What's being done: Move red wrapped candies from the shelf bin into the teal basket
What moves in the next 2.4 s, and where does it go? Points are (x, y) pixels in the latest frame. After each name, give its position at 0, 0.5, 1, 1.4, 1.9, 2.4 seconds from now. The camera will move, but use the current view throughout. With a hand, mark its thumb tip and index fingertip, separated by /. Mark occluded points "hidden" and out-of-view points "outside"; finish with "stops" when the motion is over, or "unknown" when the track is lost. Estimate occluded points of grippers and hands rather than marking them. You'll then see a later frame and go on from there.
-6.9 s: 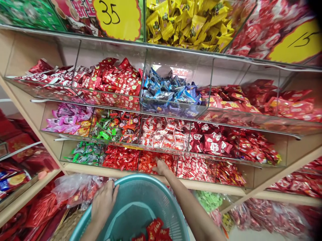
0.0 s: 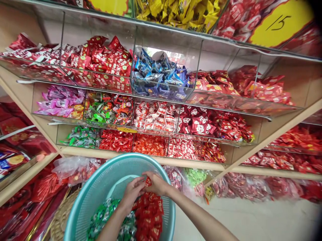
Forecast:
first handful of red wrapped candies: (148, 181) (150, 191) stops
left hand: (146, 180)/(145, 177) (146, 189)/(146, 185) (150, 191)/(151, 187) (151, 195)/(150, 188) (150, 197)/(148, 188) (149, 191)/(148, 186)
right hand: (144, 190)/(141, 175) (159, 192)/(153, 191) (158, 193)/(155, 193) (158, 149)/(154, 145) (157, 146)/(153, 143) unknown

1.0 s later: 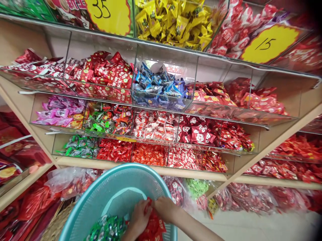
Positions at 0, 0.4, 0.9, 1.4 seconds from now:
left hand: (150, 205)/(151, 201) (151, 210)/(149, 201) (149, 212)/(148, 201) (149, 206)/(148, 200)
right hand: (159, 208)/(156, 208) (158, 158)/(154, 154) (157, 155)/(153, 151) unknown

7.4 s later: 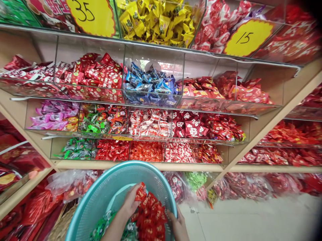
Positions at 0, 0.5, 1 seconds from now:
second handful of red wrapped candies: (141, 193) (143, 213) hidden
left hand: (142, 185)/(143, 185) (142, 202)/(144, 198) (161, 226)/(163, 214)

